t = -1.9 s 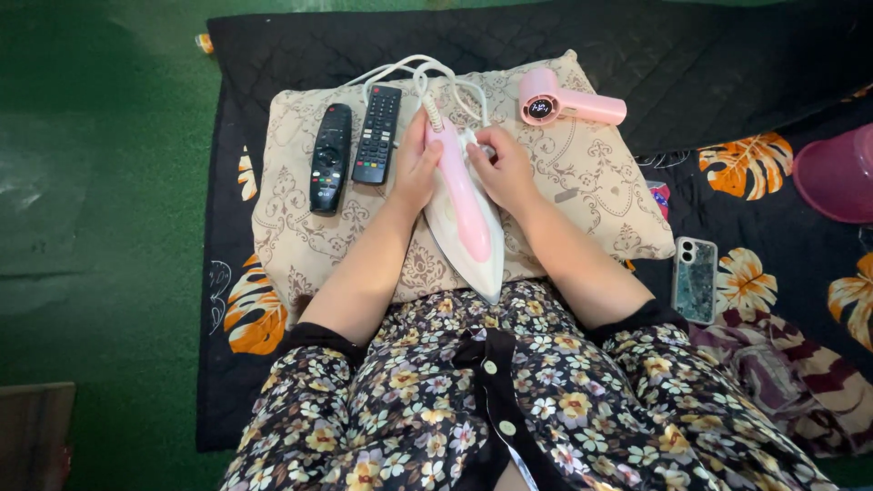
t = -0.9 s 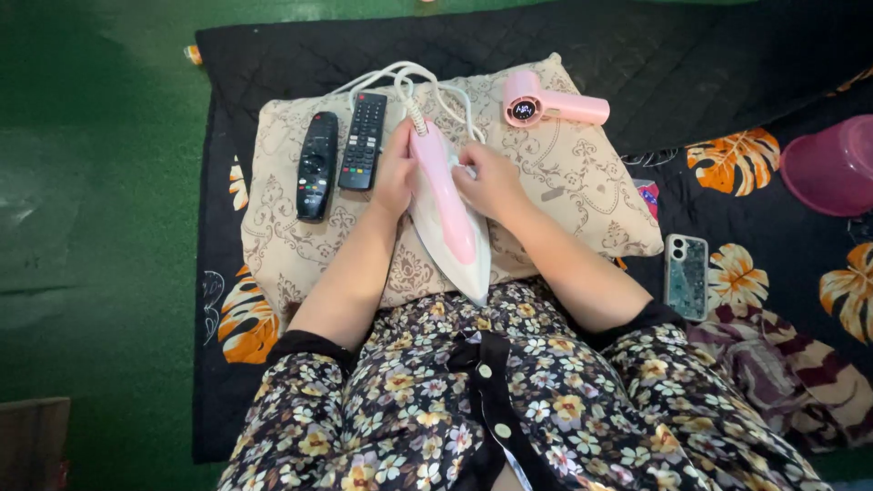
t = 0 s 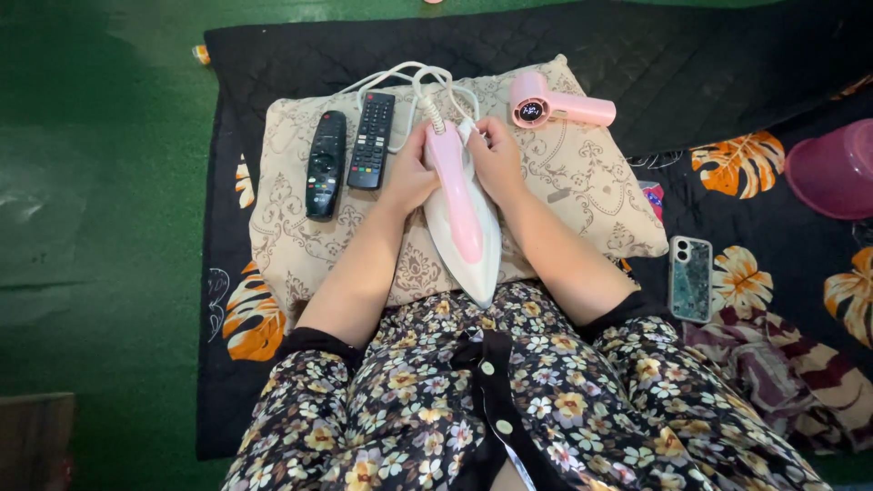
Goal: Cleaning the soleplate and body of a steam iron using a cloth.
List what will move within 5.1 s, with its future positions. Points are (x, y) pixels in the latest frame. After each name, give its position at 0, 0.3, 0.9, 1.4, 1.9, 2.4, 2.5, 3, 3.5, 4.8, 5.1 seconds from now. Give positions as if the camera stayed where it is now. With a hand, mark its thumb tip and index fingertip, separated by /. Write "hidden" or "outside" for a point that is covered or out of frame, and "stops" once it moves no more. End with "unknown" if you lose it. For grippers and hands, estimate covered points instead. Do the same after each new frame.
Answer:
small white cloth: (468, 131) (465, 131) (461, 132) (466, 130) (467, 136) (465, 135) (465, 135) (475, 166) (487, 212) (492, 227) (470, 162)
right hand: (468, 132)/(468, 133) (472, 133)/(467, 121) (466, 136)/(459, 134) (470, 132)/(463, 131) (470, 139)/(469, 140) (470, 137)/(469, 139) (473, 138)/(472, 141) (480, 181)/(487, 175) (486, 223)/(490, 214) (477, 209)/(471, 197) (475, 179)/(473, 165)

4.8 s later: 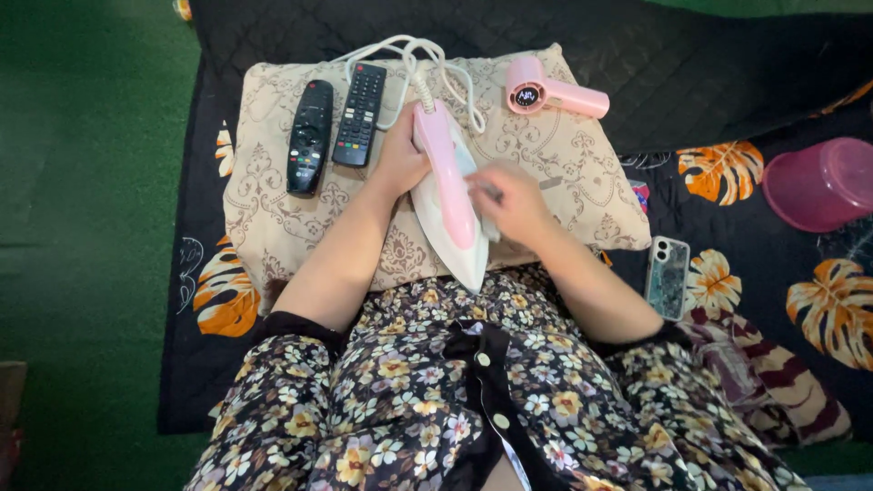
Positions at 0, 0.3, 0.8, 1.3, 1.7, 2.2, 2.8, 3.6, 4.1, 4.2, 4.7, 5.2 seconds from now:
pink and white iron: (449, 195) (454, 195) (450, 195) (451, 192) (450, 192) (451, 194) (452, 196) (406, 147) (445, 140) (447, 142) (477, 131) (480, 132)
small white cloth: (487, 218) (468, 148) (469, 170) (479, 189) (483, 180) (451, 168) (485, 182) (489, 176) (498, 185) (502, 178) (506, 205) (513, 205)
left hand: (452, 147)/(433, 104) (455, 151)/(430, 103) (450, 150)/(426, 107) (450, 151)/(423, 107) (449, 153)/(421, 105) (449, 153)/(424, 106) (457, 156)/(405, 98) (444, 132)/(419, 89) (408, 103)/(455, 115) (416, 105)/(447, 111) (457, 156)/(455, 146) (462, 162)/(456, 141)
right hand: (473, 197)/(467, 186) (472, 165)/(471, 151) (477, 176)/(470, 166) (487, 190)/(480, 187) (496, 191)/(491, 183) (457, 189)/(448, 179) (484, 163)/(477, 157) (489, 160)/(484, 159) (501, 161)/(480, 148) (497, 179)/(478, 150) (505, 161)/(498, 177) (519, 153)/(498, 168)

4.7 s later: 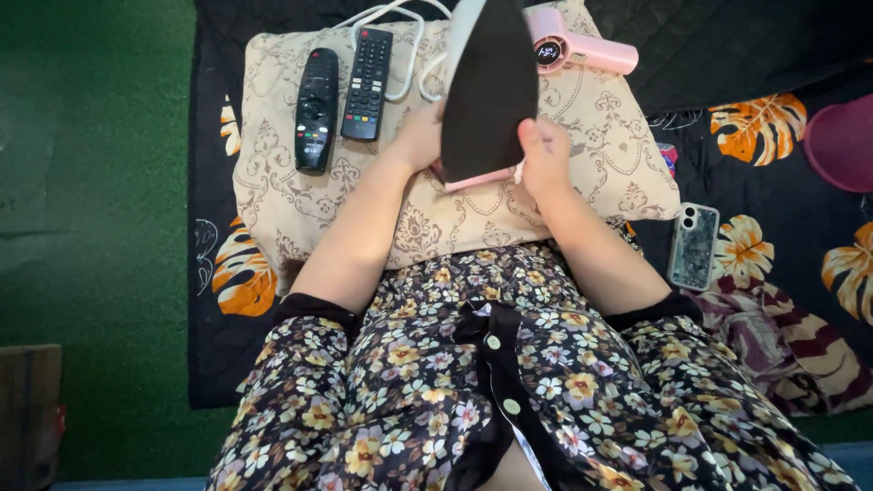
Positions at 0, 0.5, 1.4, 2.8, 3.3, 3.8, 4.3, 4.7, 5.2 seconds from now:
pink and white iron: (487, 93) (490, 94) (478, 91) (473, 107) (476, 114) (483, 120) (469, 129) (475, 131) (416, 163)
small white cloth: (518, 173) (525, 174) (547, 106) hidden (520, 46) (526, 50) (523, 146) (525, 166) (562, 94)
left hand: (465, 121)/(463, 110) (472, 127)/(464, 105) (451, 89)/(439, 66) (455, 110)/(438, 73) (459, 116)/(450, 77) (464, 121)/(457, 87) (462, 116)/(448, 78) (462, 113)/(445, 77) (455, 125)/(442, 94)
right hand: (518, 125)/(510, 144) (534, 116)/(511, 134) (533, 95)/(526, 94) outside/(471, 7) (506, 27)/(494, 20) (541, 37)/(515, 27) (515, 101)/(491, 92) (528, 118)/(503, 111) (476, 211)/(460, 145)

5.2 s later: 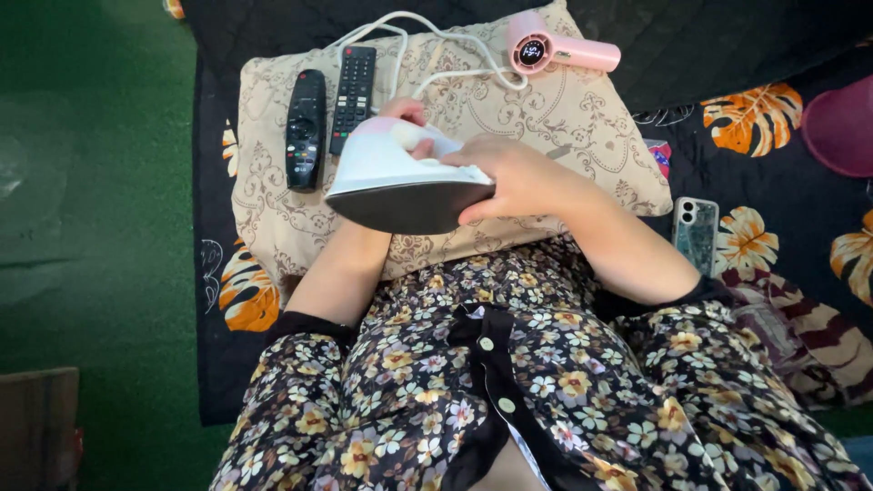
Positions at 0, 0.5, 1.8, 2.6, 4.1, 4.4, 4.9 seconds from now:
pink and white iron: (402, 180) (386, 184) (426, 132) (397, 181) (394, 175) (391, 166) (384, 147)
small white cloth: (544, 103) (573, 37) outside hidden outside outside (554, 17)
pink handheld fan: (555, 48) (544, 41) outside outside outside outside outside
left hand: (437, 141)/(423, 113) (421, 146)/(421, 116) (470, 93)/(472, 101) (432, 156)/(440, 141) (425, 137)/(424, 113) (418, 126)/(413, 95) (415, 111)/(406, 82)
right hand: (464, 223)/(443, 160) (561, 54)/(578, 30) (506, 9)/outside outside outside outside (531, 32)/(546, 9)

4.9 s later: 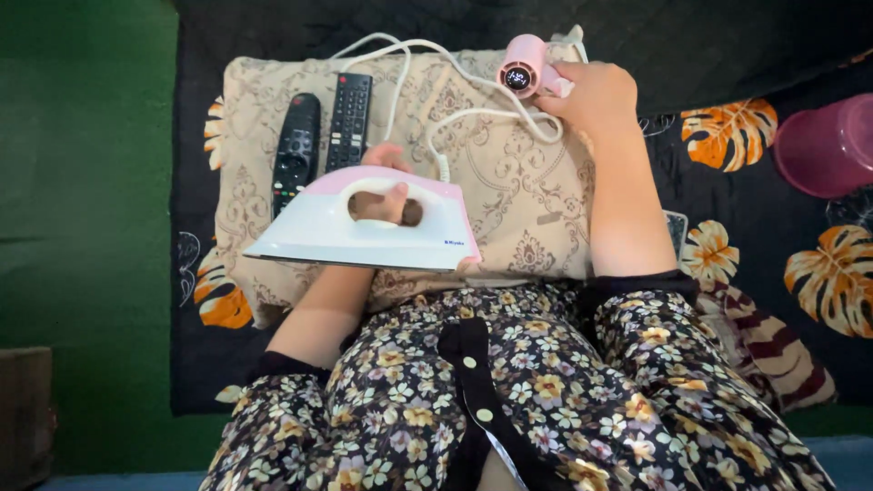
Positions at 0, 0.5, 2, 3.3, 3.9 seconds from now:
pink and white iron: (372, 222) (371, 221) (381, 250) (383, 253) (389, 252)
small white cloth: (561, 87) (576, 107) (591, 98) (598, 127) (496, 106)
pink handheld fan: (531, 70) (543, 83) (561, 75) (568, 84) (568, 84)
left hand: (406, 186)/(398, 152) (405, 182)/(396, 147) (402, 204)/(396, 172) (404, 209)/(397, 173) (398, 209)/(391, 178)
right hand: (534, 101)/(553, 75) (566, 115)/(560, 71) (605, 90)/(606, 60) (581, 110)/(598, 119) (492, 115)/(496, 91)

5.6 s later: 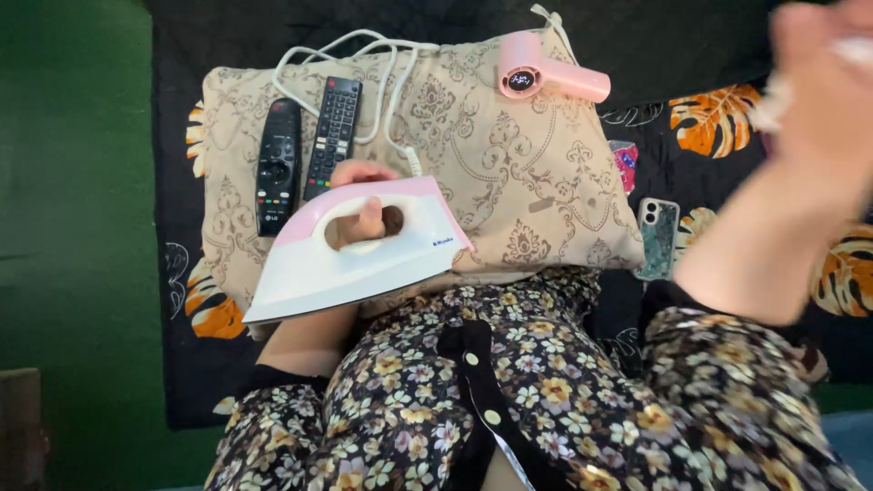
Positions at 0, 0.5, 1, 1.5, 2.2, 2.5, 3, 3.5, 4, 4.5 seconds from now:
pink and white iron: (359, 250) (365, 248) (369, 252) (378, 245) (397, 223) (412, 212) (419, 184) (435, 172) (424, 177) (432, 176)
small white cloth: (775, 102) (696, 118) (626, 133) (563, 146) (502, 176) (492, 222) (484, 182) (496, 156) (430, 157) (415, 156)
left hand: (377, 204)/(372, 174) (378, 202)/(371, 173) (386, 206)/(378, 178) (382, 192)/(361, 162) (384, 183)/(357, 171) (395, 180)/(379, 168) (388, 172)/(366, 149) (371, 207)/(386, 144) (410, 210)/(382, 146) (417, 208)/(387, 149)

